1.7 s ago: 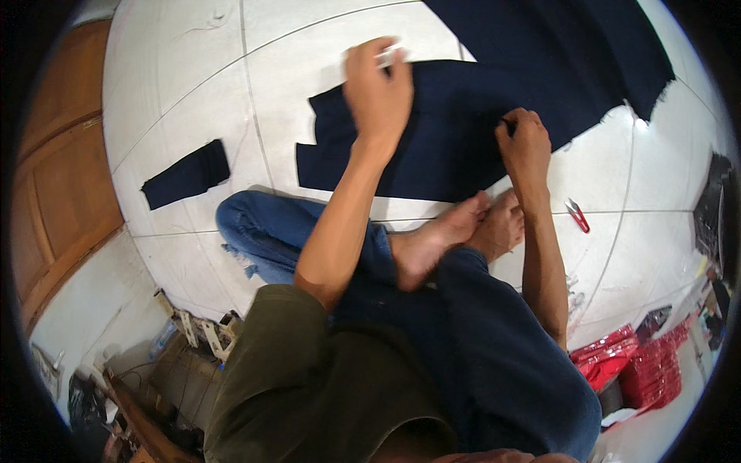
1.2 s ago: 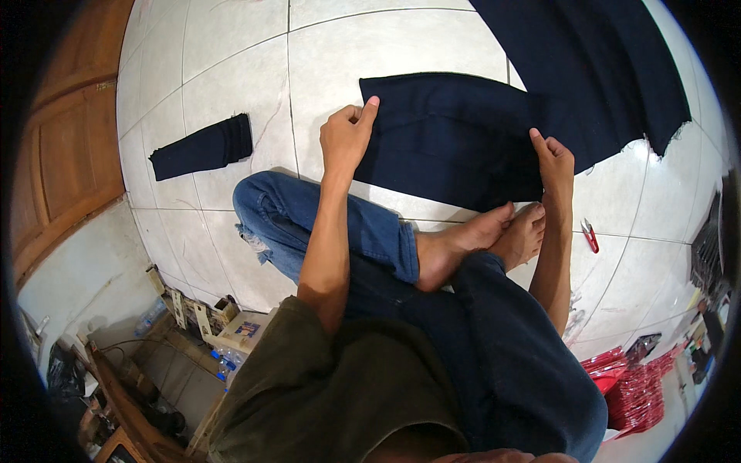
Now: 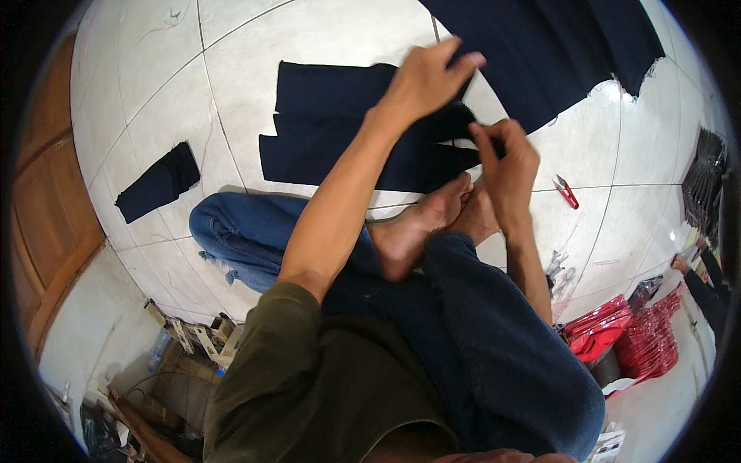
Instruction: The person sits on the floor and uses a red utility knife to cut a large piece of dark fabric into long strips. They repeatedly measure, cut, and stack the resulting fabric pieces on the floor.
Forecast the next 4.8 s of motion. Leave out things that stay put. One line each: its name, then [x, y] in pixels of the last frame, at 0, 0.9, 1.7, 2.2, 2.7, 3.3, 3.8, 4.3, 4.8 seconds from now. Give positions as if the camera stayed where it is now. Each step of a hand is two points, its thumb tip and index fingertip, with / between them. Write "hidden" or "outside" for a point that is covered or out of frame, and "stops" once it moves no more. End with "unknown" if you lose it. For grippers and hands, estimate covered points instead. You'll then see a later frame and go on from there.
dark navy fabric strip: [370, 86] [368, 107] [365, 106] [364, 106] [352, 108] [384, 97] [385, 112] [386, 111] [394, 106]
dark navy fabric strip: [353, 123] [349, 137] [349, 138] [348, 137] [346, 139] [346, 139] [366, 139] [368, 138] [373, 140]
dark navy fabric strip: [388, 171] [329, 173] [330, 174] [328, 174] [346, 178] stops
left hand: [490, 76]/[461, 55] [478, 93]/[447, 82] [475, 94]/[450, 85] [479, 95]/[446, 88] [457, 105]/[421, 70] [374, 135]/[373, 108] [296, 116]/[292, 109] [295, 113]/[291, 107] [342, 133]/[347, 105]
right hand: [473, 130]/[483, 134] [457, 135]/[449, 137] [465, 131]/[453, 129] [460, 140]/[455, 141] [482, 145]/[483, 147] [491, 151]/[493, 155] [519, 147]/[524, 157] [612, 209]/[614, 221] [530, 196]/[523, 199]

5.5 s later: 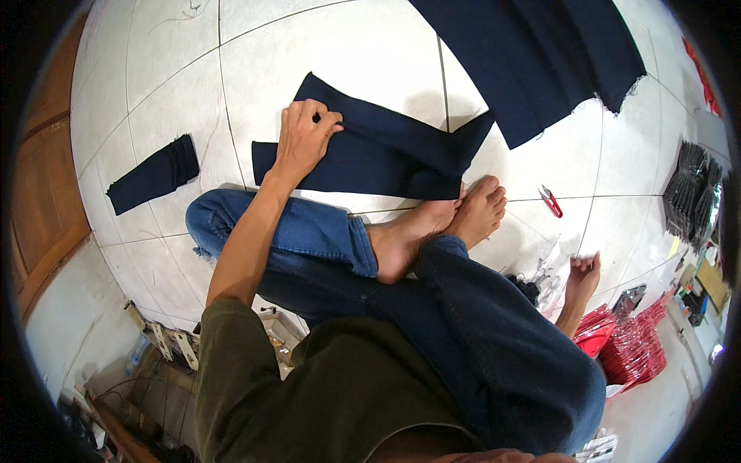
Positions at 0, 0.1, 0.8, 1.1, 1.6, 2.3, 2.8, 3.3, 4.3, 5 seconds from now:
dark navy fabric strip: [399, 130] [395, 124] [381, 63] stops
dark navy fabric strip: [380, 150] [378, 147] [367, 104] [367, 104] [367, 104] [367, 104] [370, 89] [344, 107] [333, 135] [297, 146]
dark navy fabric strip: [361, 177] [360, 173] [364, 160] [363, 155] [343, 134] [348, 132] [354, 132] [352, 146] hidden hidden
left hand: [339, 124]/[338, 116] [333, 117]/[334, 107] [284, 98]/[281, 77] [314, 136]/[302, 128] [329, 127]/[296, 96] [334, 122]/[286, 93] [305, 99]/[288, 94] [275, 103]/[252, 95] [248, 123]/[230, 110] [237, 118]/[220, 108]
right hand: [598, 256]/[588, 265] [588, 276]/[579, 283] [571, 312]/[576, 312] [580, 265]/[595, 249] [417, 165]/[416, 140] [443, 149]/[447, 138] [485, 93]/[504, 80] [515, 107]/[519, 115] [463, 149]/[465, 142] [472, 114]/[492, 96]

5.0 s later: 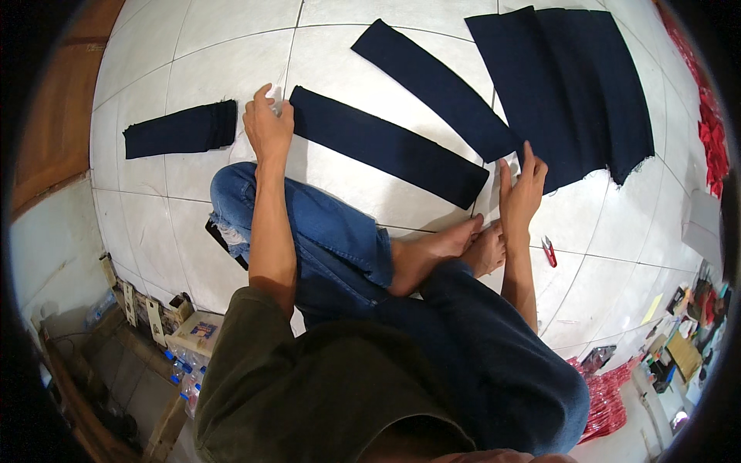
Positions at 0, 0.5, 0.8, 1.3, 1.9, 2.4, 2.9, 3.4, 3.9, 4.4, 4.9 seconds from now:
dark navy fabric strip: [440, 87] [433, 115] [425, 157] [392, 138] [393, 138] [310, 86] [190, 129] [182, 130] stops
large dark navy fabric piece: [565, 93] [565, 93] [565, 93] [565, 93] [565, 93] [565, 93] [565, 93] [565, 93] [568, 91] [531, 118] [518, 117]
red thread snips: [549, 252] [549, 252] [549, 252] [549, 252] [549, 252] [549, 252] [549, 252] [549, 252] [549, 252] [547, 249] [538, 242]
left hand: [287, 103]/[273, 88] [402, 131]/[422, 165] [366, 94]/[390, 96] [300, 103]/[278, 86] [313, 105]/[288, 98] [211, 100]/[193, 96] [135, 139]/[126, 146] [141, 101]/[122, 106] [516, 80]/[516, 47] [453, 124]/[454, 60] [515, 208]/[539, 191]
right hand: [501, 161]/[522, 149] [477, 167]/[489, 168] [450, 219]/[464, 205] [478, 191]/[484, 185] [464, 184]/[487, 165] [427, 118]/[440, 105] [212, 121]/[217, 118] [351, 155]/[354, 139] [497, 298]/[499, 289] [536, 253]/[554, 234] [546, 236]/[535, 229]

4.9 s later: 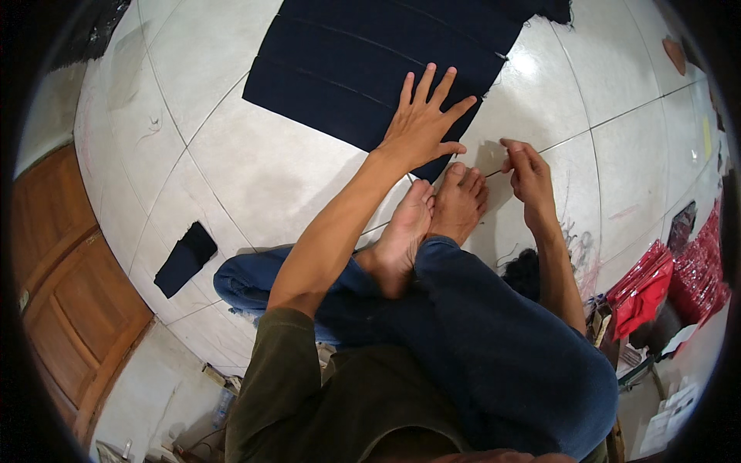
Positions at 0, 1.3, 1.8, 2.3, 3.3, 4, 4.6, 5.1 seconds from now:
large dark navy fabric piece: [388, 52] [383, 68] [383, 68] [382, 69] [386, 67] [387, 67] [385, 72] [362, 70]
red thread snips: [512, 156] [476, 149] [475, 146] [516, 146] [528, 149] stops
left hand: [461, 138]/[473, 102] [465, 153]/[473, 103] unknown
right hand: [516, 144]/[505, 143] [478, 147]/[482, 148] [471, 143]/[473, 147] [506, 144]/[515, 137] [469, 131]/[468, 134] [472, 129]/[471, 130] [570, 190]/[563, 183] [602, 213]/[597, 209]

